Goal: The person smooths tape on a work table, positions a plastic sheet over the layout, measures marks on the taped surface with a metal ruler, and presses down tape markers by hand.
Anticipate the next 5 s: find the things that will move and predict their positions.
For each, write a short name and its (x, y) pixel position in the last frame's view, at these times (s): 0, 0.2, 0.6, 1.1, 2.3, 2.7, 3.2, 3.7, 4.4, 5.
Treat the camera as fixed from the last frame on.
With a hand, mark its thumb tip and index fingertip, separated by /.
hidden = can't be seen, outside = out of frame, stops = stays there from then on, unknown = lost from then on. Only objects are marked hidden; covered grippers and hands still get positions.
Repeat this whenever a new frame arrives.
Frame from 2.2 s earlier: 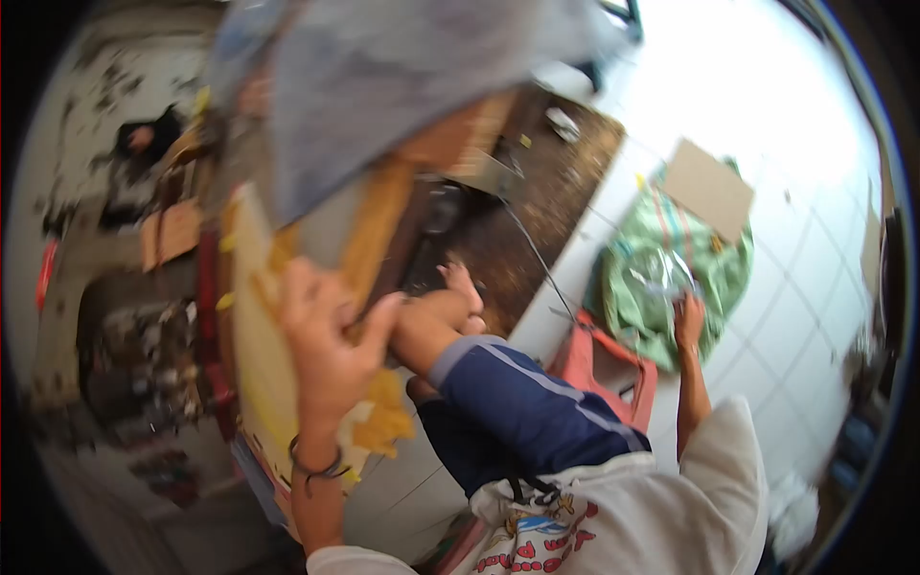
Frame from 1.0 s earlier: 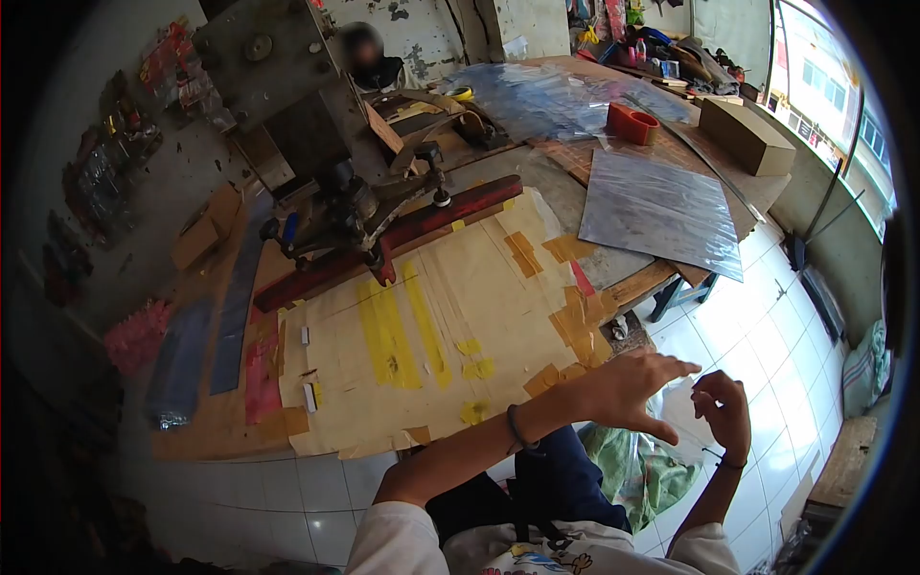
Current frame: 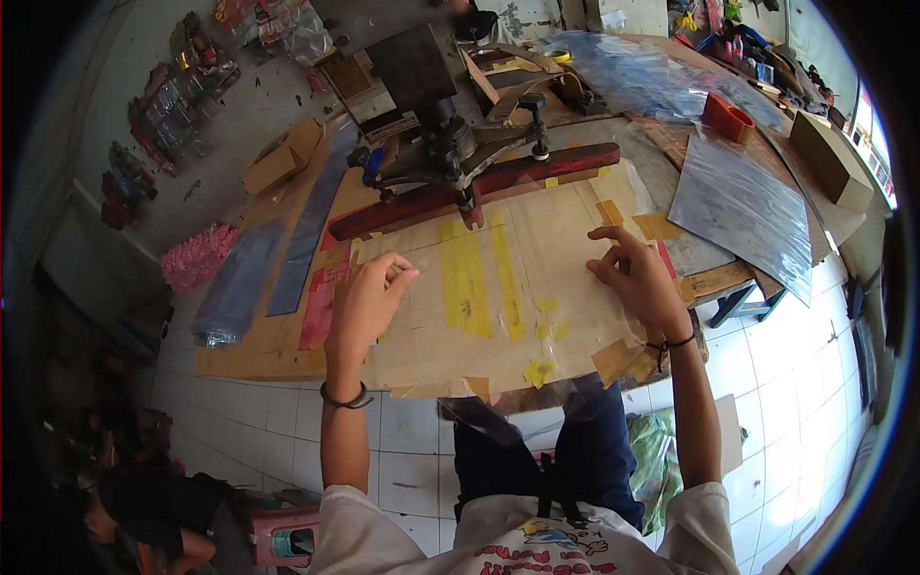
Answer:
clear plastic sheet: (510, 328) (503, 331) (533, 330) (538, 331) (510, 317) (492, 316) (492, 291) (487, 287) (482, 286) (475, 281)
left hand: (414, 273)/(404, 269) (487, 316)/(485, 280) (511, 326)/(493, 272) (520, 350)/(486, 305) (491, 346)/(464, 293) (466, 289)/(440, 250) (453, 270)/(429, 237) (446, 268)/(422, 234) (435, 267)/(411, 235) (414, 275)/(407, 244)
right hand: (593, 266)/(594, 240) (590, 276)/(588, 267) (637, 256)/(630, 246) (612, 292)/(625, 256) (600, 311)/(598, 286) (564, 268)/(560, 238) (546, 247)/(542, 220) (540, 238)/(535, 216) (543, 240)/(538, 222) (560, 227)/(557, 221)

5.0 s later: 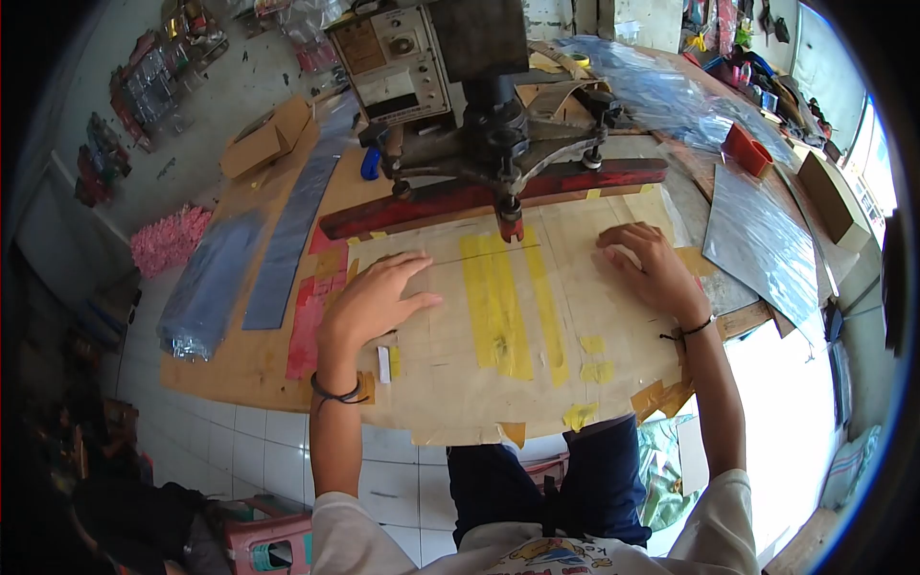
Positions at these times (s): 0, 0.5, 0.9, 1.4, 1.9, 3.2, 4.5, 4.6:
left hand: (436, 297)/(423, 257) (431, 303)/(430, 285) (435, 325)/(428, 290) (415, 297)/(410, 276) (431, 297)/(422, 266) (393, 295)/(395, 277) (387, 342)/(391, 326) (387, 343)/(391, 327)
right hand: (611, 256)/(605, 248) (610, 269)/(607, 265) (602, 282)/(595, 265) (600, 281)/(592, 263) (594, 271)/(587, 239) (598, 281)/(591, 267) (612, 291)/(607, 278) (612, 292)/(607, 278)

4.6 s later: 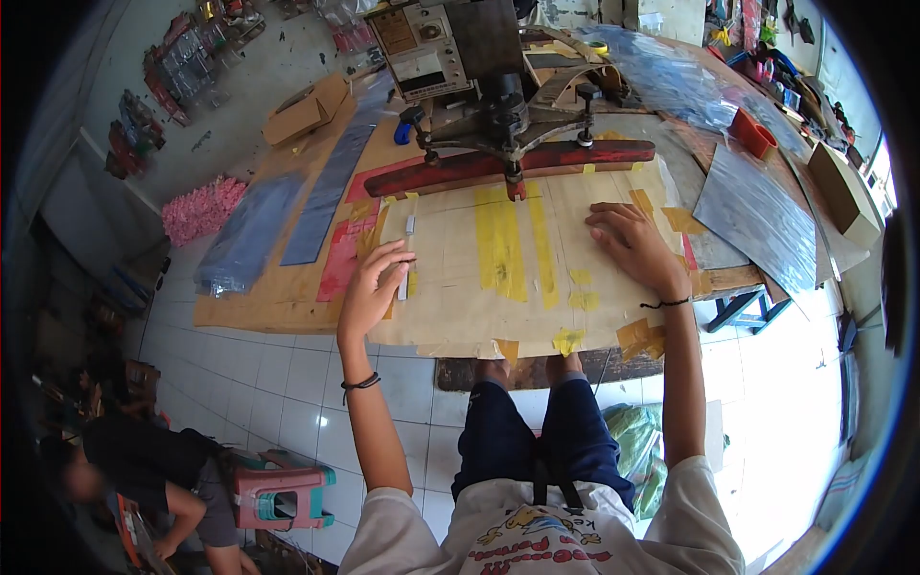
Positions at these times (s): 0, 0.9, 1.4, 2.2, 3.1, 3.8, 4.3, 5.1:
clear plastic sheet: (517, 256) (516, 257) (516, 259) (510, 265) (508, 263) (528, 287) (531, 283) (549, 278)
left hand: (406, 267)/(411, 256) (407, 265)/(412, 256) (407, 264)/(411, 255) (404, 263)/(408, 254) (404, 268)/(410, 256) (491, 295)/(486, 256) (492, 276)/(476, 248) (464, 240)/(461, 219)
right hand: (598, 233)/(596, 224) (600, 235)/(595, 222) (599, 236)/(595, 223) (598, 236)/(593, 224) (544, 259)/(539, 222) (597, 258)/(595, 220) (598, 264)/(597, 228) (628, 193)/(628, 187)

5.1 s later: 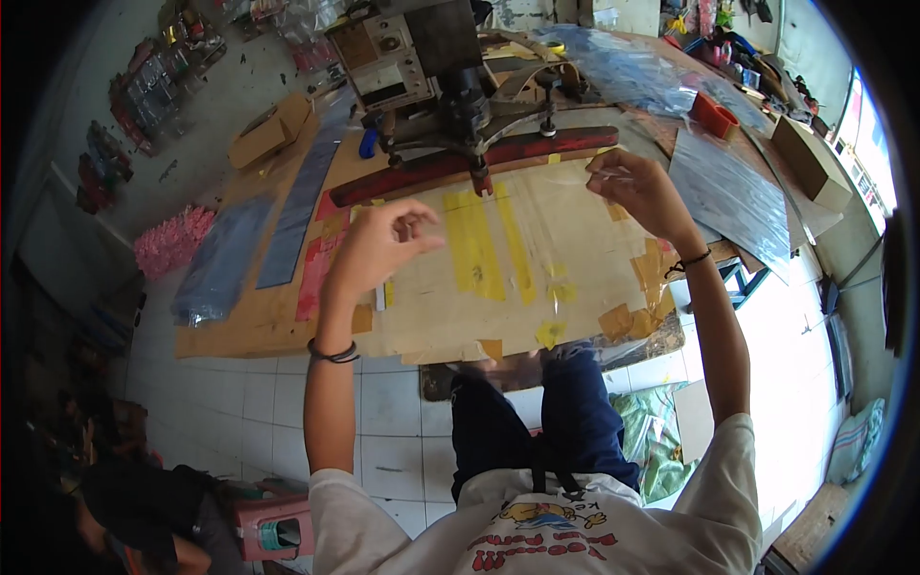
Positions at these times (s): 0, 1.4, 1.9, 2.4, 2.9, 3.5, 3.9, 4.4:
clear plastic sheet: (525, 273) (556, 204) (557, 221) (526, 237) (552, 226) (550, 234) (523, 231) (517, 254)
left hand: (438, 244)/(432, 224) (374, 176)/(325, 126) (370, 180)/(338, 134) (373, 202)/(345, 143) (352, 203)/(327, 151) (343, 198)/(298, 144) (343, 200)/(313, 140) (330, 206)/(328, 192)
right hand: (594, 183)/(594, 177) (679, 160)/(677, 111) (718, 140)/(687, 157) (710, 147)/(685, 146) (718, 160)/(691, 158) (707, 143)/(690, 143) (686, 125)/(662, 123) (665, 162)/(654, 165)

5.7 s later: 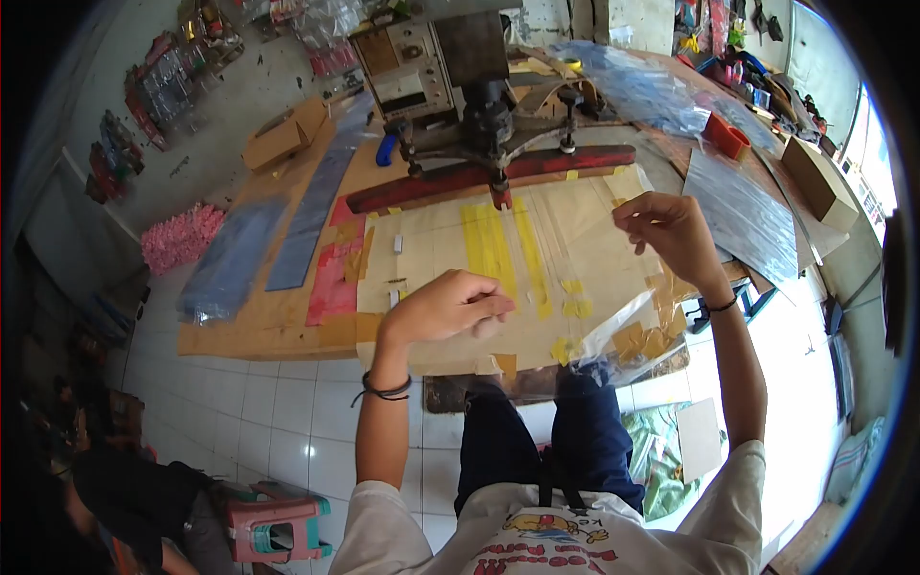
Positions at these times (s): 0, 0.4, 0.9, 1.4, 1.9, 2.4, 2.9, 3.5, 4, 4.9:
clear plastic sheet: (553, 302) (524, 294) (524, 301) (521, 300) (515, 278) (511, 280) (507, 280) (502, 269) stops
left hand: (511, 306)/(502, 321) (443, 260)/(431, 249) (514, 285)/(493, 240) (477, 288)/(450, 244) (473, 259)/(441, 225) (457, 251)/(428, 225) (431, 255)/(419, 233) (412, 293)/(410, 263) (424, 299)/(415, 262) (412, 294)/(410, 264)
right hand: (622, 222)/(616, 216) (620, 226)/(615, 216) (543, 263)/(536, 233) (618, 260)/(621, 227) (558, 242)/(554, 213) (555, 234)/(551, 212) (586, 233)/(581, 211) (613, 251)/(608, 220) (594, 255)/(582, 232) (605, 246)/(597, 232)

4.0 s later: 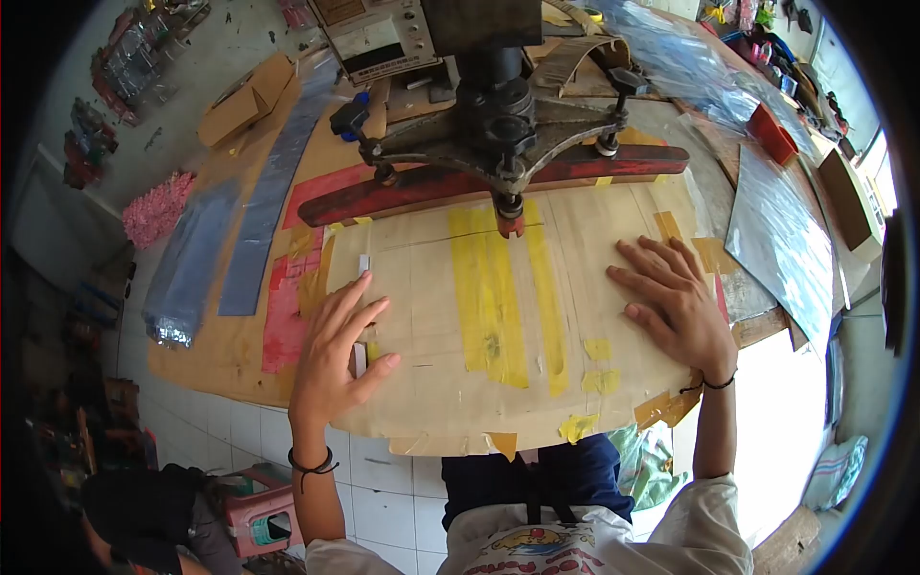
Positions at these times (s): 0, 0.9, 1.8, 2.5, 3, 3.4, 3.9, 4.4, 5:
clear plastic sheet: (510, 316) (507, 325) (501, 333) (513, 333) stops
left hand: (398, 358)/(384, 304) (382, 353)/(377, 307) (355, 332)/(365, 309) (375, 351)/(371, 329) unknown
right hand: (632, 308)/(619, 269) (648, 298)/(639, 273) (642, 311)/(634, 286) (647, 310)/(639, 288) (648, 307)/(642, 284) stops

